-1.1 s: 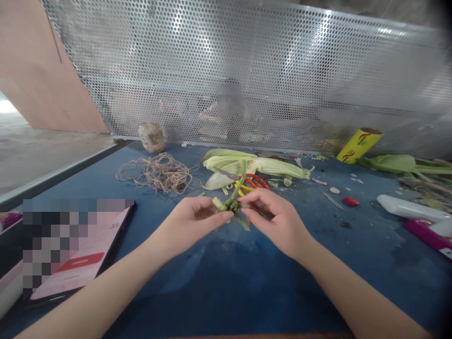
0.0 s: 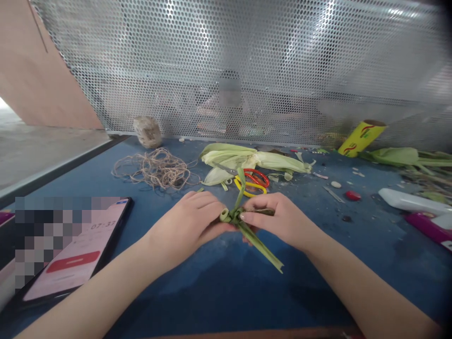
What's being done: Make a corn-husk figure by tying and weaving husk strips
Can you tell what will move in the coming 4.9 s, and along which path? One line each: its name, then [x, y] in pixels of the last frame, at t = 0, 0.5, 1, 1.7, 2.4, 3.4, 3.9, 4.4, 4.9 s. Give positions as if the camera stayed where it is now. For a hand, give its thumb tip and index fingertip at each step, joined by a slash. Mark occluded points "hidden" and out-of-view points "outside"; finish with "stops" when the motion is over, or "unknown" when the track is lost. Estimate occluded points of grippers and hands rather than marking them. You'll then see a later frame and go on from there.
green corn-husk figure: [232, 217] [231, 213] [230, 216] [231, 189] [231, 196] [237, 218] [233, 219] [229, 206] [238, 219]
left hand: [235, 228]/[221, 230] [230, 223]/[221, 220] [230, 224]/[224, 224] unknown
right hand: [239, 218]/[244, 228] [237, 214]/[241, 220] [237, 219]/[240, 226] [251, 186]/[239, 194] [253, 199]/[250, 194] [240, 219]/[241, 212] [240, 209]/[240, 207] [257, 189]/[248, 194] [236, 226]/[239, 219]

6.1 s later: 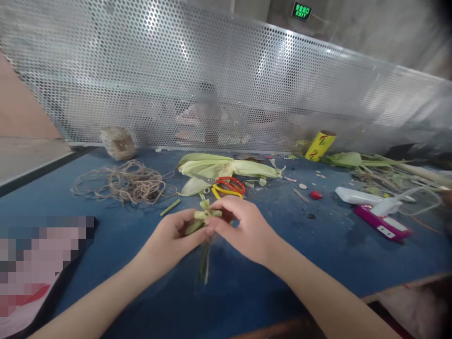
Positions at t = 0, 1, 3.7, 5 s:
green corn-husk figure: [206, 218] [199, 216] [204, 241] [204, 232]
scissors with red and yellow handles: [225, 186] [219, 189] hidden [255, 231]
left hand: [213, 231]/[210, 234] [206, 215]/[197, 222] [200, 253]/[188, 260] [197, 245]/[169, 231]
right hand: [209, 218]/[214, 221] [221, 188]/[222, 183] unknown

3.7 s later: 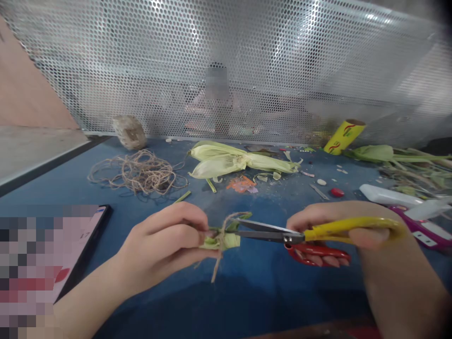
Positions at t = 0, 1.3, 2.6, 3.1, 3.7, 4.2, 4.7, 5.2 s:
green corn-husk figure: [218, 240] [218, 229] [212, 219] [197, 202] [205, 223] [197, 194] [214, 208] [220, 209]
scissors with red and yellow handles: hidden [277, 232] [262, 206] [271, 232] [269, 241] [270, 197] [252, 197] [266, 194]
left hand: [214, 252]/[201, 260] [211, 243]/[181, 227] [204, 226]/[169, 196] [197, 210]/[158, 193] [211, 233]/[179, 212] [197, 202]/[172, 187] [205, 215]/[201, 200] [218, 213]/[216, 203]

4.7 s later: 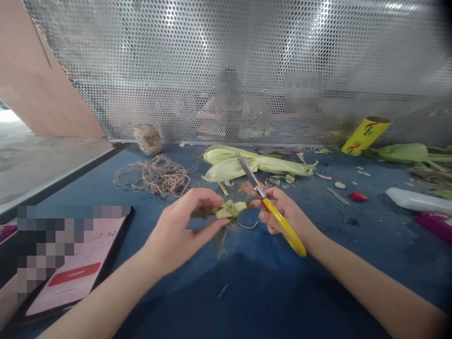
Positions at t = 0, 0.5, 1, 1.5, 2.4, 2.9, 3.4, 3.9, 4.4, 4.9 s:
green corn-husk figure: [228, 210] [233, 211] [253, 224] [218, 204] [213, 214] [209, 216] [204, 213] [220, 198] [234, 212] [240, 229]
scissors with red and yellow handles: [265, 200] [280, 197] [272, 209] [271, 210] [270, 219] [269, 220] [270, 219] [276, 199] [288, 199] [284, 204]
left hand: [220, 217]/[216, 203] [232, 215]/[230, 205] [257, 240]/[248, 212] [214, 212]/[208, 202] [216, 217]/[211, 206] [215, 221]/[201, 192] [213, 218]/[156, 162] [223, 200]/[219, 188] [242, 229]/[238, 205] [247, 241]/[244, 231]
right hand: [253, 216]/[264, 204] [260, 209]/[274, 194] [252, 232]/[268, 206] [265, 229]/[273, 198] [260, 235]/[278, 208] [259, 233]/[280, 211] [263, 230]/[280, 212] [270, 199]/[274, 212] [259, 220]/[267, 200] [266, 231]/[272, 210]

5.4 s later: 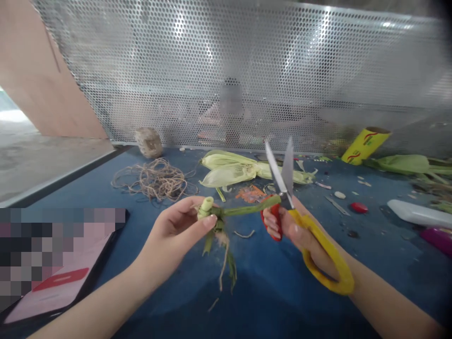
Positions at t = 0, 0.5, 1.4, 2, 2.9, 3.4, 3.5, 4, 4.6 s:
green corn-husk figure: [213, 216] [194, 208] [204, 216] [202, 211] [189, 189] [204, 203] [208, 207] [219, 238] [215, 227]
scissors with red and yellow handles: [291, 208] [274, 241] [272, 241] [274, 238] [275, 241] [276, 243] [278, 245] [285, 261] [288, 261]
left hand: [218, 219]/[216, 213] [195, 205]/[197, 214] [211, 217]/[201, 226] [209, 208]/[196, 225] [183, 187]/[186, 190] [199, 200]/[200, 208] [202, 202]/[205, 208] [218, 226]/[223, 232] [213, 221]/[220, 222]
right hand: [286, 229]/[275, 216] [259, 276]/[264, 232] [263, 277]/[272, 246] [260, 265]/[278, 244] unknown

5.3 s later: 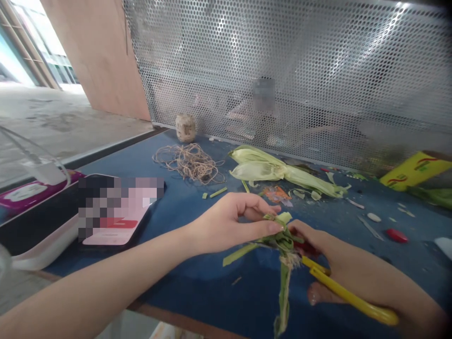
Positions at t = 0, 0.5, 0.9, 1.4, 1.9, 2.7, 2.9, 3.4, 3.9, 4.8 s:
green corn-husk figure: [282, 234] [288, 239] [288, 247] [287, 246] [280, 223] [273, 200] [267, 202] [266, 207] [266, 208] [269, 204]
scissors with red and yellow handles: [307, 260] [311, 264] [309, 265] [304, 262] [286, 246] [334, 231] stops
left hand: [281, 229]/[281, 230] [285, 231]/[279, 232] [288, 239]/[283, 241] [287, 240]/[284, 239] [281, 220]/[275, 218] [282, 208]/[275, 199] [277, 219]/[267, 200] [262, 208]/[261, 208] [271, 212]/[263, 213] [268, 208]/[263, 212]
right hand: [304, 297]/[285, 245] [314, 313]/[290, 249] [315, 316]/[296, 253] [301, 299]/[293, 248] [281, 269]/[289, 238] [278, 218]/[277, 196] [265, 219]/[264, 204] [263, 230]/[263, 211] [264, 231]/[264, 202] [276, 216]/[267, 214]

